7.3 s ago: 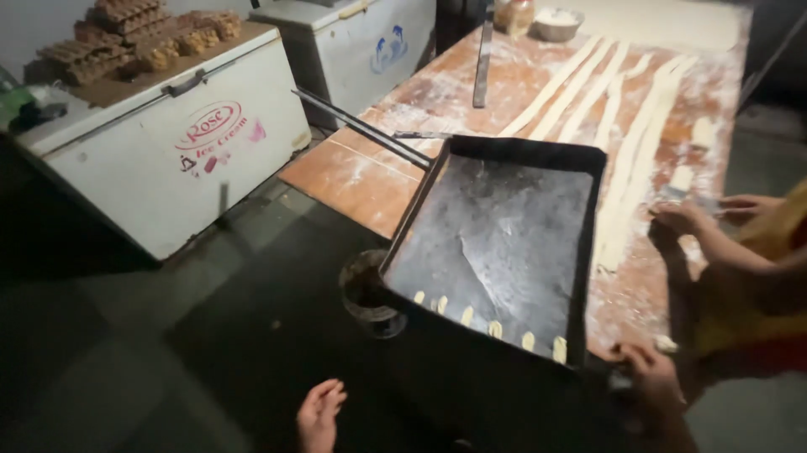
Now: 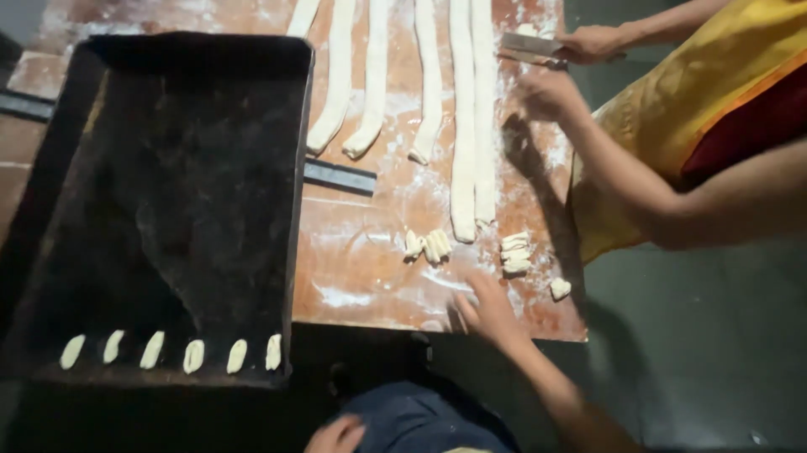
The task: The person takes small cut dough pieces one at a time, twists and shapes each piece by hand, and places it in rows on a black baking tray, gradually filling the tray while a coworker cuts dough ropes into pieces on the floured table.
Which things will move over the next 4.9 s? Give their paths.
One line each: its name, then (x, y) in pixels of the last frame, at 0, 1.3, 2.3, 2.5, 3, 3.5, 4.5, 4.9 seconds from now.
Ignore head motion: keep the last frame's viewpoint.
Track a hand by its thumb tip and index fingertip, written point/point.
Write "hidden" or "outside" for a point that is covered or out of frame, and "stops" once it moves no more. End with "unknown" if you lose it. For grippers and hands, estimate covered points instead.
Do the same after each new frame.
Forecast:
bunch of cut dough pieces: (427, 245) (105, 344) outside outside (117, 334) (139, 352) (185, 334) (169, 353)
small dough piece: hidden hidden outside (6, 327) stops
small dough piece: hidden hidden hidden hidden hidden hidden (208, 317) (221, 292)
right hand: (457, 304)/(463, 285) (113, 388)/(79, 380) (11, 300)/outside (20, 315)/outside (108, 326)/(93, 320) (195, 282)/(193, 279) (176, 316)/(172, 315) (204, 296)/(198, 293)

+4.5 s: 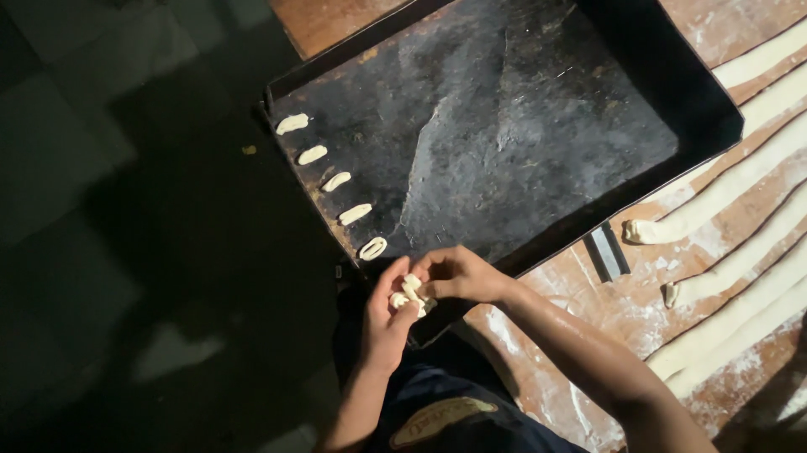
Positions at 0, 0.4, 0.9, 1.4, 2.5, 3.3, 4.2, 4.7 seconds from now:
bunch of cut dough pieces: (406, 299) (382, 296) (401, 295) (379, 291) hidden hidden hidden hidden
bunch of cut dough pieces: hidden hidden hidden hidden hidden outside (592, 412) (406, 291)
small dough piece: (414, 284) (431, 266) (434, 270) stops
small dough piece: hidden hidden (416, 274) (405, 235) (412, 240) stops
small dough piece: hidden hidden hidden hidden (385, 204) (394, 219) stops
left hand: (415, 304)/(405, 262) (391, 299)/(383, 262) (402, 297)/(385, 250) (371, 297)/(362, 254) (350, 240)/(332, 205) (546, 356)/(556, 302) (577, 431)/(578, 389) (416, 302)/(414, 277)
right hand: (423, 294)/(415, 281) (437, 282)/(432, 269) (420, 280)/(413, 269) (415, 243)/(401, 231) (390, 207)/(382, 197) (604, 439)/(625, 424) (578, 431)/(603, 398) (434, 304)/(432, 280)

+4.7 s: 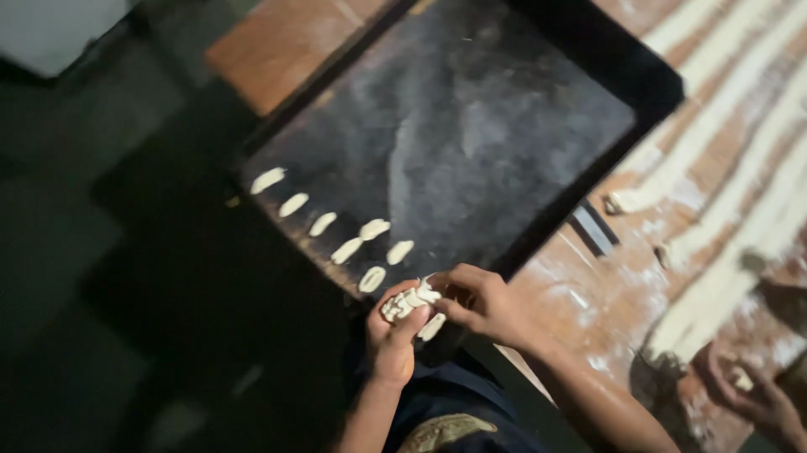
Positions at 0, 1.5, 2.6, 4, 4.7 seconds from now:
bunch of cut dough pieces: (410, 302) (308, 230) (284, 218) (303, 202) (322, 212)
small dough piece: hidden hidden (329, 158) (307, 150) (307, 150)
small dough piece: hidden hidden hidden (294, 127) (284, 103)
left hand: (422, 310)/(415, 286) (329, 236)/(314, 215) (308, 221)/(301, 207) (321, 210)/(310, 191) (341, 220)/(326, 201)
right hand: (439, 308)/(432, 286) (346, 206)/(334, 185) (352, 163)/(336, 151) (324, 139)/(308, 131) (323, 134)/(304, 114)

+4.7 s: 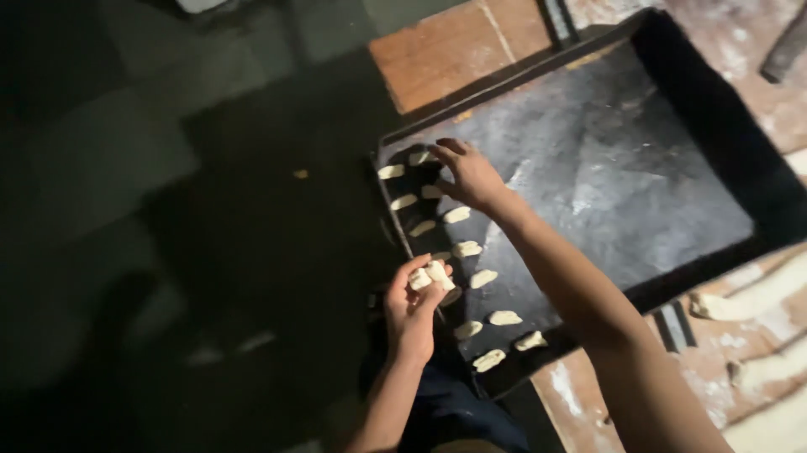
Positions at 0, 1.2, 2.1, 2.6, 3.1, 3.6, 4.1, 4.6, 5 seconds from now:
bunch of cut dough pieces: (430, 277) (499, 326) hidden hidden hidden hidden hidden hidden hidden
small dough piece: (504, 318) (504, 318) (504, 318) (486, 331) stops
small dough piece: (422, 157) (401, 174) stops
small dough piece: hidden hidden (475, 309) (461, 296) (477, 295) (510, 286) (499, 275) stops
left hand: (442, 287)/(431, 261) (507, 339)/(498, 304) (485, 324)/(480, 293) (458, 305)/(454, 279) (471, 309)/(462, 280) (480, 326)/(453, 284) (503, 349)/(486, 309) (653, 452)/(654, 422) outside/(653, 451)
right hand: (441, 188)/(429, 165) (535, 343)/(523, 318) (542, 316)/(531, 295) (506, 355)/(482, 326) (500, 332)/(491, 297) (523, 302)/(509, 292) (578, 337)/(571, 309) outside outside

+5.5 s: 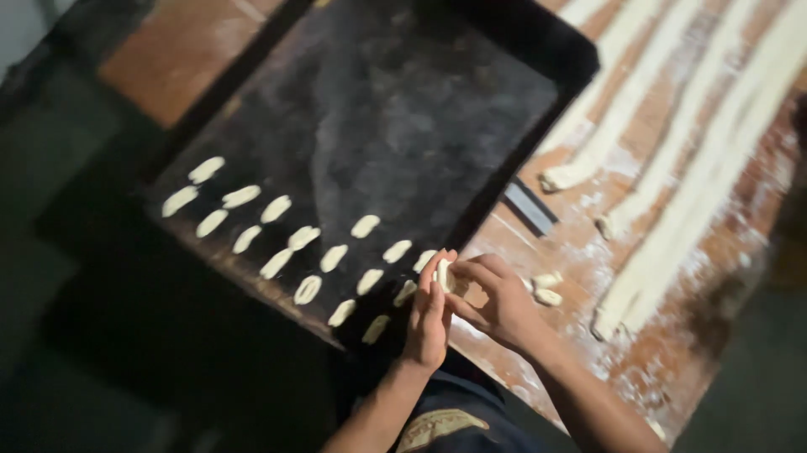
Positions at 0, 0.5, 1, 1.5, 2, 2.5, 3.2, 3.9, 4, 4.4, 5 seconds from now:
bunch of cut dough pieces: (445, 276) (307, 254) (292, 237) (275, 225) (266, 210) (266, 184) hidden hidden hidden hidden hidden
small dough piece: hidden (330, 213) (312, 178) stops
small dough piece: hidden hidden hidden (306, 165) (293, 153) stops
small dough piece: hidden hidden hidden hidden hidden (285, 141) (275, 142) (264, 142) stops
small dough piece: hidden hidden hidden hidden hidden hidden (253, 155) (232, 113) stops
small dough piece: hidden hidden hidden hidden hidden hidden (241, 182) (268, 174) (298, 164) (422, 212) (419, 212)
left hand: (436, 284)/(445, 255) (317, 259)/(310, 234) (316, 245)/(304, 225) (293, 223)/(279, 205) (290, 217)/(266, 199) (286, 188)/(256, 176) (260, 177)/(231, 159) (258, 178)/(255, 157) (277, 173)/(276, 147) (333, 183)/(318, 157) (373, 182)/(356, 153)
right hand: (450, 300)/(454, 262) (342, 222)/(334, 218) (330, 206)/(315, 185) (314, 182)/(305, 176) (290, 200)/(276, 186) (295, 152)/(280, 139) (267, 159)/(258, 152) (299, 162)/(282, 143) (316, 179)/(299, 158) (420, 211)/(419, 208) (433, 224)/(430, 218)

